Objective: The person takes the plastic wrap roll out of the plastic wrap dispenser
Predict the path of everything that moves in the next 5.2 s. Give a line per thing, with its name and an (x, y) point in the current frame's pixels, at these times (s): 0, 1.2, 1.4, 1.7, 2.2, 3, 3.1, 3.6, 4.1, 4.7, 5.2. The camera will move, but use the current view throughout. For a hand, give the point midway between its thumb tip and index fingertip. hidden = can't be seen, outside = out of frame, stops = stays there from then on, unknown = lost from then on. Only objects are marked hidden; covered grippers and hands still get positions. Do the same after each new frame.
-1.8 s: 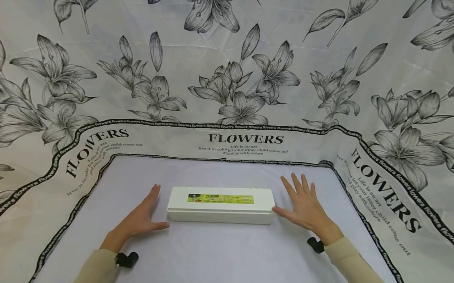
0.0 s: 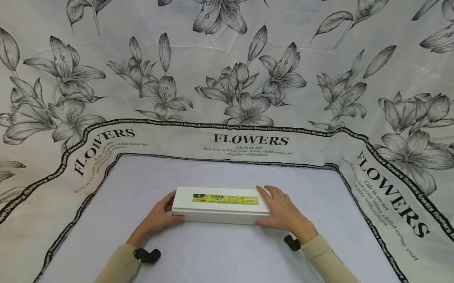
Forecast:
white dispenser lid with yellow-green label: (226, 200) (225, 201) (225, 201) (225, 200) (226, 200) (225, 199) (225, 199) (226, 196) (230, 190) (238, 186) (247, 183)
right hand: (262, 202) (261, 202) (262, 202) (262, 202) (262, 201) (262, 200) (262, 200) (262, 198) (265, 195) (274, 195) (282, 194)

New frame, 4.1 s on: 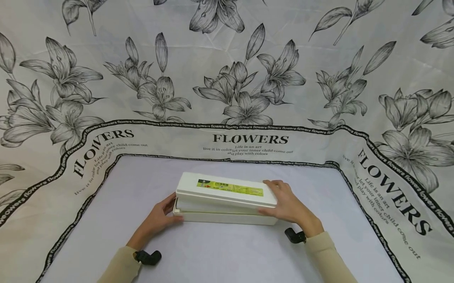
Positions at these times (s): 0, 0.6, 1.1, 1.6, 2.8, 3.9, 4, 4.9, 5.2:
white dispenser lid with yellow-green label: (231, 189) (238, 185) (247, 182) (258, 182) (279, 181) (292, 178) (293, 178) (297, 178) (299, 180)
right hand: (266, 194) (274, 194) (283, 193) (292, 194) (312, 195) (322, 195) (323, 195) (327, 196) (328, 197)

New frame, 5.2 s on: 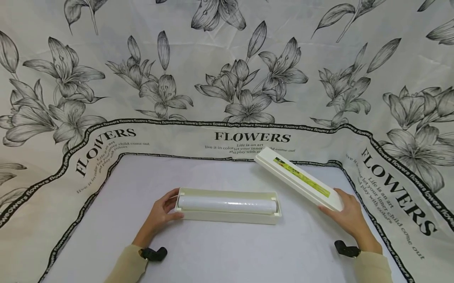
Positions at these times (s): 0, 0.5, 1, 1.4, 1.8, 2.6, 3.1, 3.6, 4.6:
white dispenser lid with yellow-green label: (301, 179) (302, 180) (306, 181) (310, 182) (313, 184) (321, 189) (325, 192) (328, 193) (330, 195)
right hand: (331, 197) (333, 197) (336, 198) (340, 200) (345, 202) (356, 207) (360, 211) (362, 212) (365, 212)

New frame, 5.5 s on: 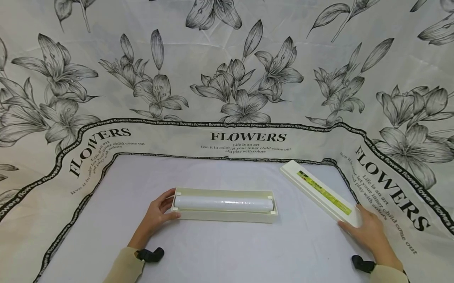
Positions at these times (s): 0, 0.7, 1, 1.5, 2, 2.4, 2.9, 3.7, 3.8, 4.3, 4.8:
right hand: (355, 211) (350, 211) (346, 210) (334, 207) (318, 209) (309, 208) (292, 206) (276, 199) (274, 200) (269, 200) (266, 201)

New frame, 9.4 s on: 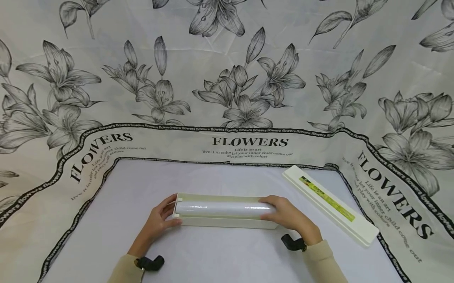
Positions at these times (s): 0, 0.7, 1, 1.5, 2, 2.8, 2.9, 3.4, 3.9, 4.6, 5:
plastic wrap roll: (226, 209) (226, 209) (226, 209) (226, 209) (226, 209) (226, 209) (227, 209) (230, 208) (233, 205) (241, 194) (247, 190)
right hand: (266, 209) (266, 209) (265, 208) (265, 207) (263, 209) (265, 208) (265, 208) (268, 207) (271, 206) (277, 200) (282, 199)

